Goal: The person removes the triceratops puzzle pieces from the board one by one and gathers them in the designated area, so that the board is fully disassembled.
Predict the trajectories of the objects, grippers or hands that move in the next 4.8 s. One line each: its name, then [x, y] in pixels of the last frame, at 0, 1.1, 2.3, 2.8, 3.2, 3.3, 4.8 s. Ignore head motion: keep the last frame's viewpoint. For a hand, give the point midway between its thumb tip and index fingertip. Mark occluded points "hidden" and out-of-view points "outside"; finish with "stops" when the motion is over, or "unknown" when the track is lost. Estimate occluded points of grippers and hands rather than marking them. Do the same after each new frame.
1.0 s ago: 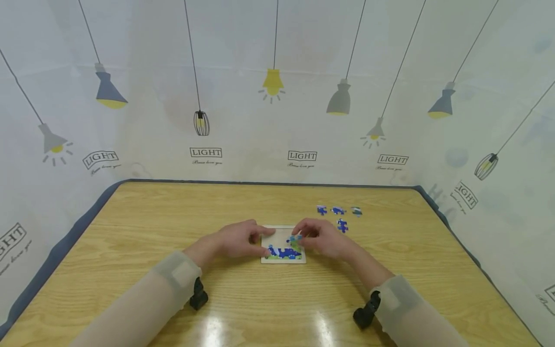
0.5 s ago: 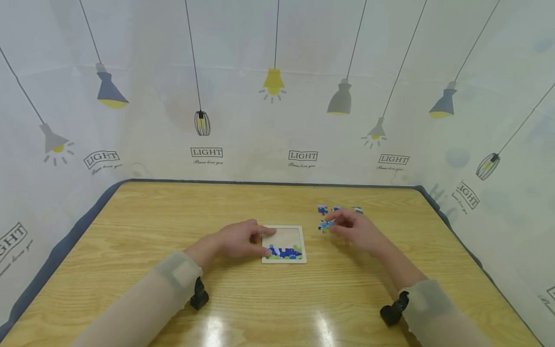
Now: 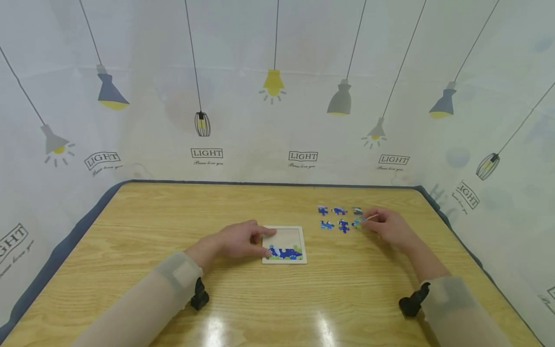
blue and green corner puzzle piece: [273, 253] [273, 253] [273, 253] [273, 253] [273, 253] [273, 253] [323, 244]
right hand: [357, 219] [360, 221] [306, 223] [277, 243] [276, 249] [276, 249] [322, 234]

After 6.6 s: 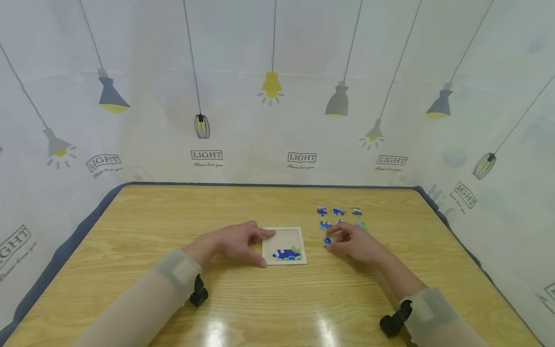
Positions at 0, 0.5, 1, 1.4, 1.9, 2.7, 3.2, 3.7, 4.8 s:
dark blue and white edge puzzle piece: [284, 254] [284, 254] [283, 254] [283, 254] [283, 254] [283, 252] [286, 252] [286, 249] [352, 244]
right hand: [324, 236] [297, 241] [283, 250] [285, 251] [285, 251] [285, 250] [287, 249] [289, 242] [350, 238]

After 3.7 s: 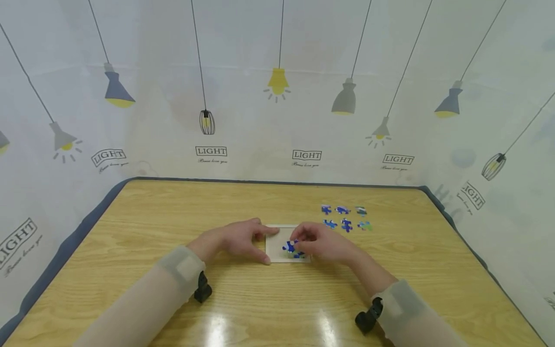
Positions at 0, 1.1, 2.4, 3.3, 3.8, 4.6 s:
dark blue and white edge puzzle piece: [290, 248] [356, 243] stops
right hand: [293, 241] [355, 237] [350, 238] [303, 243] [299, 247] [299, 246]

